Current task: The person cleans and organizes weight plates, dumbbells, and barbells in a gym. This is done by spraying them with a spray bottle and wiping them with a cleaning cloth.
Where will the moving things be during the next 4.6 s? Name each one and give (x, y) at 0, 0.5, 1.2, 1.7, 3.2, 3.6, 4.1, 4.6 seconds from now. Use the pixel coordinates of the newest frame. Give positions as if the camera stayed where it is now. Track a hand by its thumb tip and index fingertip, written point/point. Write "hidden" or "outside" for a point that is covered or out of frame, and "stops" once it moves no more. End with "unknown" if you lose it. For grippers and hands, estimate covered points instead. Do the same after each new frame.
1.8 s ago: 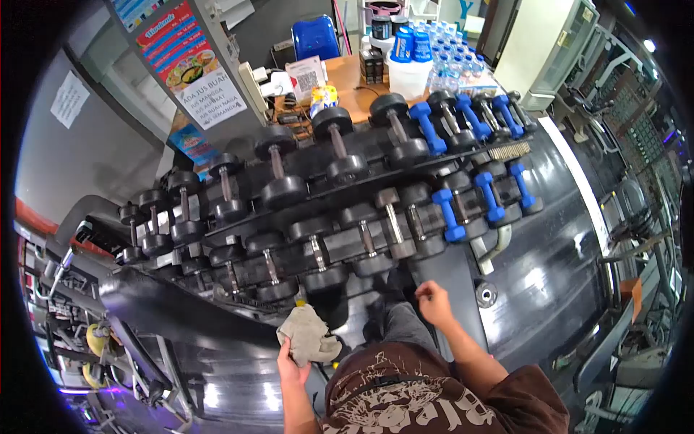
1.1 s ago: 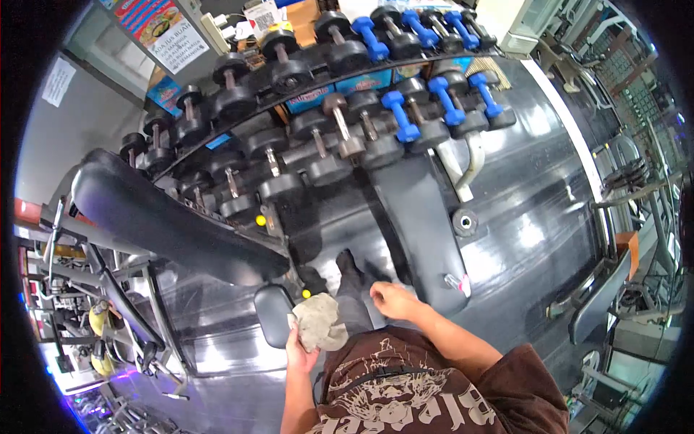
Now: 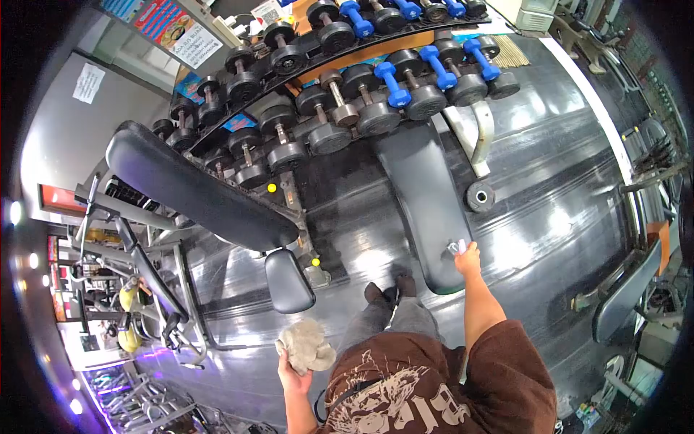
beige cleaning cloth: (306, 346) (300, 363) (255, 383) (239, 417) (152, 350) (138, 334) (125, 282) (122, 241)
clear spray bottle with pink and white nozzle: (458, 248) (444, 252) (302, 329) (213, 362) (142, 305) (134, 303) (131, 268) (128, 235)
left hand: (281, 351)/(292, 338) (277, 368)/(287, 356) (242, 391)/(247, 379) (232, 426)/(233, 415) (145, 353)/(149, 344) (135, 326)/(133, 308) (120, 269)/(122, 265) (115, 235)/(117, 230)
right hand: (458, 255)/(469, 246) (448, 260)/(453, 252) (284, 344)/(283, 338) (179, 383)/(187, 375) (126, 313)/(123, 305) (121, 310)/(114, 300) (114, 276)/(111, 259) (127, 250)/(126, 234)

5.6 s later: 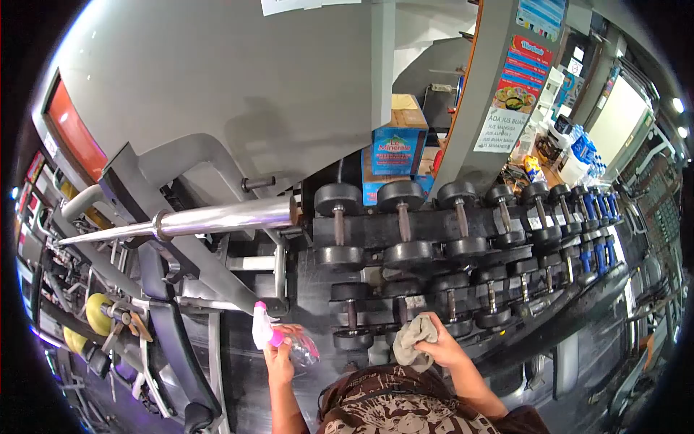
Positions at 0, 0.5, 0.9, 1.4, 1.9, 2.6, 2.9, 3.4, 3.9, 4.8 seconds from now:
beige cleaning cloth: (414, 342) (434, 310) (423, 304) (378, 280) (333, 258) (344, 261) (327, 247) (355, 255) (302, 263) (306, 264)
clear spray bottle with pink and white nozzle: (284, 340) (331, 333) (333, 322) (292, 324) (254, 339) (262, 332) (262, 330) (255, 329) (254, 308) (252, 310)
left hand: (289, 338)/(287, 331) (340, 328)/(325, 312) (339, 313)/(332, 303) (304, 318)/(297, 306) (264, 333)/(258, 324) (275, 329)/(271, 318) (273, 329)/(270, 318) (265, 326)/(259, 314) (264, 305)/(260, 294) (262, 307)/(258, 297)
right hand: (414, 346)/(416, 319) (432, 313)/(431, 292) (420, 306)/(420, 287) (377, 288)/(386, 263) (343, 267)/(338, 251) (351, 272)/(351, 254) (335, 259)/(335, 235) (356, 271)/(359, 249) (313, 264)/(305, 259) (313, 268)/(304, 251)

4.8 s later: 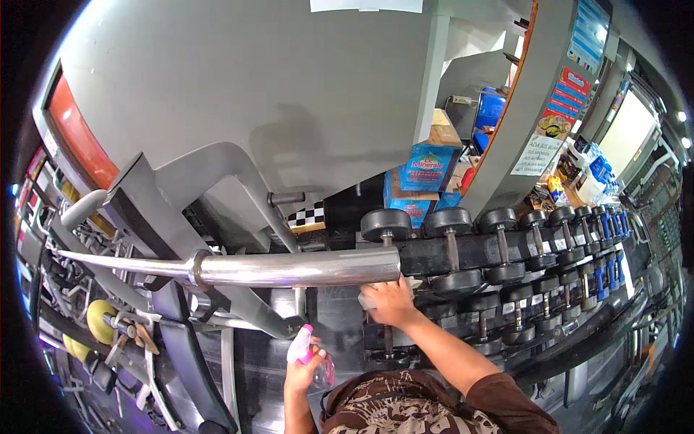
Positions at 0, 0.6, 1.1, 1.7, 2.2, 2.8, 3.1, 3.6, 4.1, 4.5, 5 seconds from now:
beige cleaning cloth: (368, 302) (405, 272) (419, 287) (422, 290) (376, 293) (393, 286) (422, 291) (408, 280) (386, 280) (427, 284) (422, 289)
clear spray bottle with pink and white nozzle: (311, 356) (306, 355) (289, 369) (286, 368) (295, 359) (296, 355) (286, 369) (297, 367) (328, 355) (358, 377) (399, 400)
left hand: (324, 352)/(317, 340) (319, 350)/(312, 338) (297, 364)/(290, 354) (294, 363)/(287, 351) (304, 355)/(297, 341) (305, 353)/(298, 340) (292, 364)/(285, 352) (303, 363)/(296, 350) (337, 349)/(327, 335) (366, 371)/(355, 361) (403, 394)/(392, 388)
right hand: (375, 305)/(365, 287) (377, 290)/(371, 278) (417, 294)/(425, 279) (420, 297)/(427, 285) (383, 303)/(376, 288) (388, 303)/(381, 285) (420, 295)/(427, 283) (413, 296)/(416, 282) (386, 297)/(379, 286) (426, 298)/(433, 279) (432, 320)/(426, 304)

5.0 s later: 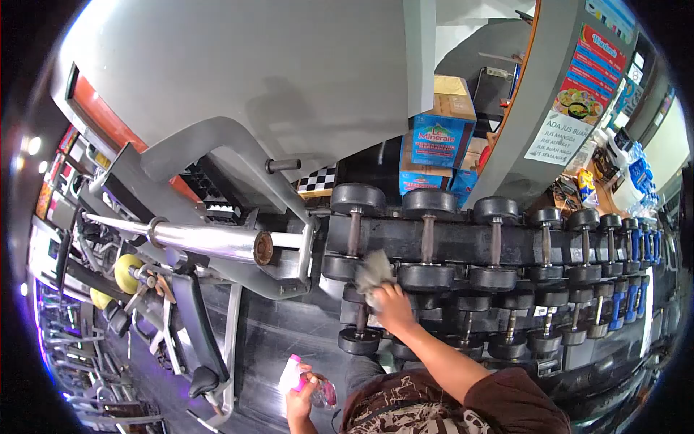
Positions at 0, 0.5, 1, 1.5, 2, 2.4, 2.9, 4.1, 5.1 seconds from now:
beige cleaning cloth: (374, 277) (336, 275) (320, 291) (326, 290) (371, 314) (348, 273) (333, 269) (320, 267) (366, 289)
clear spray bottle with pink and white nozzle: (308, 383) (326, 374) (313, 369) (309, 372) (303, 374) (301, 370) (295, 367) (254, 338) (252, 329)
left hand: (314, 379)/(307, 369) (335, 371)/(325, 358) (323, 365)/(314, 353) (316, 366)/(309, 355) (307, 368)/(300, 357) (308, 366)/(301, 355) (303, 363)/(296, 352) (263, 338)/(260, 325) (261, 327)/(259, 314)
right hand: (379, 313)/(374, 294) (354, 288)/(346, 261) (335, 311)/(326, 283) (345, 306)/(334, 288) (377, 319)/(379, 301) (365, 303)/(360, 283) (355, 291)/(343, 269) (334, 284)/(334, 265) (362, 298)/(367, 281)

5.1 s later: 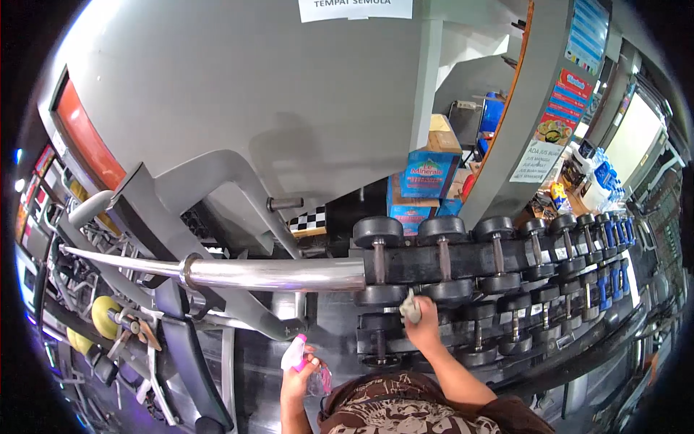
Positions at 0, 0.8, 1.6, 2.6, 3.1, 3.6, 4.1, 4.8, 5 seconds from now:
beige cleaning cloth: (410, 308) (390, 298) (429, 350) (369, 218) (384, 220) (356, 221) (401, 226) (392, 221) (384, 218)
clear spray bottle with pink and white nozzle: (307, 367) (322, 356) (360, 285) (366, 283) stops
left hand: (317, 362)/(311, 350) (337, 355)/(331, 340) (371, 281)/(366, 283) (387, 290)/(365, 280) stops
right hand: (406, 317)/(412, 300) (355, 301)/(353, 291) (427, 356)/(432, 347) (374, 227)/(377, 209) (382, 235)/(381, 219) (366, 235)/(359, 227) (403, 215)/(408, 214) (379, 235)/(378, 222) (380, 224)/(384, 212)

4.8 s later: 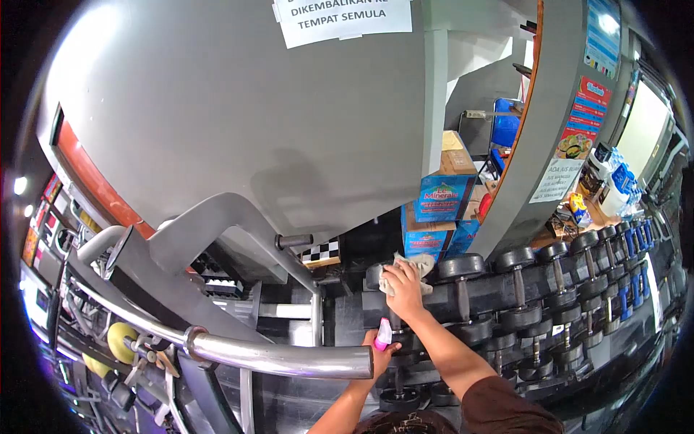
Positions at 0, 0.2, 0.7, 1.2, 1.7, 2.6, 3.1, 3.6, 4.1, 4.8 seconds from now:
beige cleaning cloth: (406, 271) (396, 267) (407, 261) (378, 266) (398, 254) (493, 338) (463, 338) (357, 306) (354, 301) (362, 310)
clear spray bottle with pink and white nozzle: (383, 339) (383, 338) (383, 338) (383, 338) (383, 338) (381, 363) (366, 368) (340, 395) (331, 402) (335, 413)
left hand: (403, 343)/(380, 332) (402, 343)/(379, 333) (402, 347)/(379, 336) (402, 343)/(380, 332) (404, 343)/(381, 333) (399, 359)/(384, 357) (382, 367)/(370, 364) (356, 391)/(346, 387) (345, 393)/(336, 390) (349, 406)/(340, 402)
right hand: (392, 287)/(390, 274) (393, 273)/(397, 260) (402, 265)/(412, 255) (366, 294)/(364, 290) (398, 249)/(402, 244) (503, 329)/(501, 323) (464, 336)/(463, 328) (363, 312)/(355, 298) (359, 309)/(357, 302) (368, 317)/(364, 314)

